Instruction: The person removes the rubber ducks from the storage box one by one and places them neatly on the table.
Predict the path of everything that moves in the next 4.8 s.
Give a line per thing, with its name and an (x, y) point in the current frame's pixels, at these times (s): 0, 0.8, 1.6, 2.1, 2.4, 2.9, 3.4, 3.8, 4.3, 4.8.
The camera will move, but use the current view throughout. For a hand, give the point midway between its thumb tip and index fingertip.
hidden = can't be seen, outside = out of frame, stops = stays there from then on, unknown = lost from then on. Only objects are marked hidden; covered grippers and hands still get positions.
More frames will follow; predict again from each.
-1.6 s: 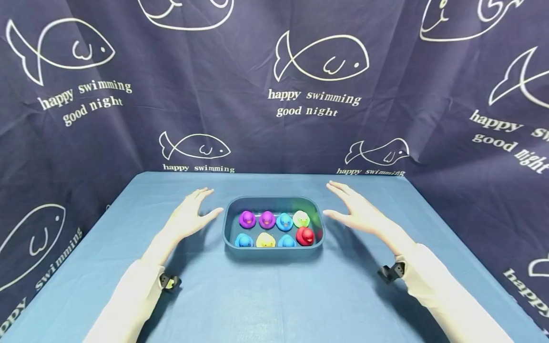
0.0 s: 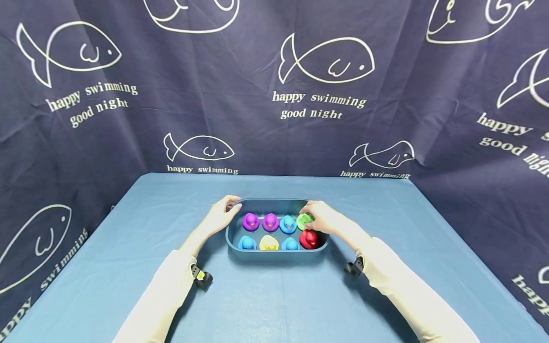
light green rubber duck: (305, 222) (301, 222) (301, 222) (298, 218) (300, 216) (304, 210) (314, 206) (321, 207) (328, 207) (332, 213)
right hand: (308, 221) (305, 221) (305, 222) (303, 218) (302, 216) (308, 212) (319, 208) (327, 207) (335, 207) (338, 212)

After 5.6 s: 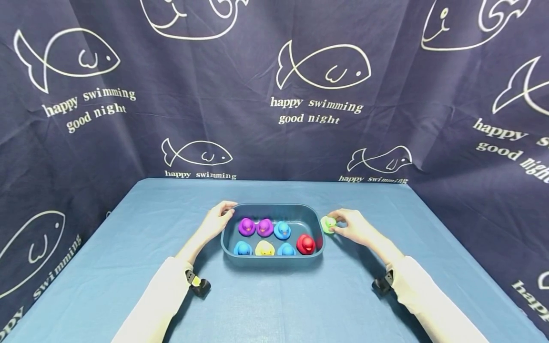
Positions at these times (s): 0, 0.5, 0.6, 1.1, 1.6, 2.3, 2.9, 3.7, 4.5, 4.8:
right hand: (335, 224) (333, 225) (333, 225) (333, 223) (332, 215) (311, 215) (295, 221) (287, 226) stops

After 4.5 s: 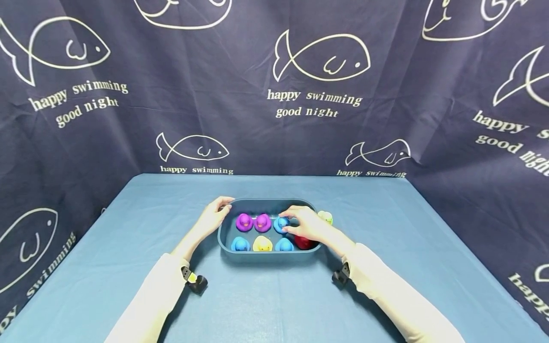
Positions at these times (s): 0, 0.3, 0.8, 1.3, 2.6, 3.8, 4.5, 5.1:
blue rubber duck: (281, 225) (282, 225) (283, 224) (285, 218) (307, 209) (332, 208) (341, 213) (341, 219)
right hand: (286, 224) (286, 226) (287, 224) (288, 219) (313, 210) (340, 208) (349, 212) (349, 217)

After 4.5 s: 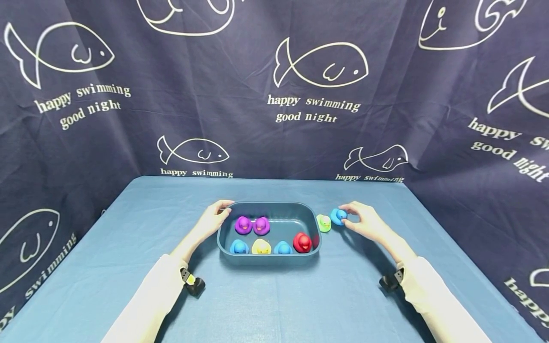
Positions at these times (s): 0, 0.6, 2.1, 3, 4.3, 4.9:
right hand: (347, 215) (348, 220) (329, 211) (289, 216) (263, 229) (264, 229)

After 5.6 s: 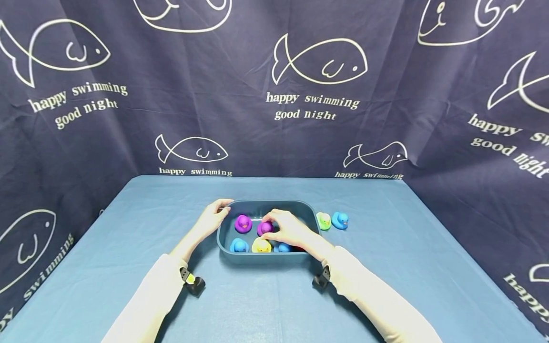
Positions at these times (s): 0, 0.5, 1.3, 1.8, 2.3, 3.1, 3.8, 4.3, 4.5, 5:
purple rubber duck: (266, 229) (267, 228) (275, 226) (286, 222) (297, 218) (314, 212) (329, 211) (340, 212) (344, 212) (351, 212)
right hand: (266, 232) (267, 229) (278, 225) (288, 224) (300, 220) (319, 213) (335, 212) (347, 212) (352, 212) (359, 211)

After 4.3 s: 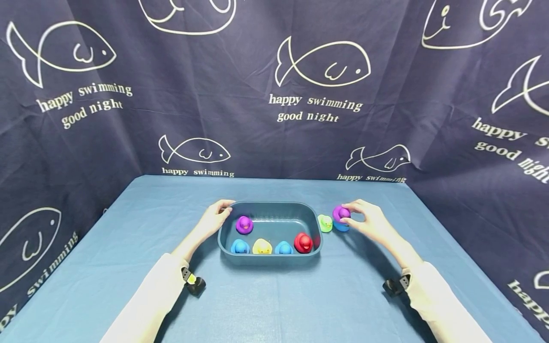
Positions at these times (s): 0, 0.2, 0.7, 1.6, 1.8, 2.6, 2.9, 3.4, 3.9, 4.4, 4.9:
purple rubber duck: (341, 214) (346, 214) (352, 214) (360, 220) stops
right hand: (348, 215) (353, 214) (361, 213) (368, 218) (368, 219) (367, 222) (367, 222) (365, 216) (352, 211) (333, 210) (314, 212)

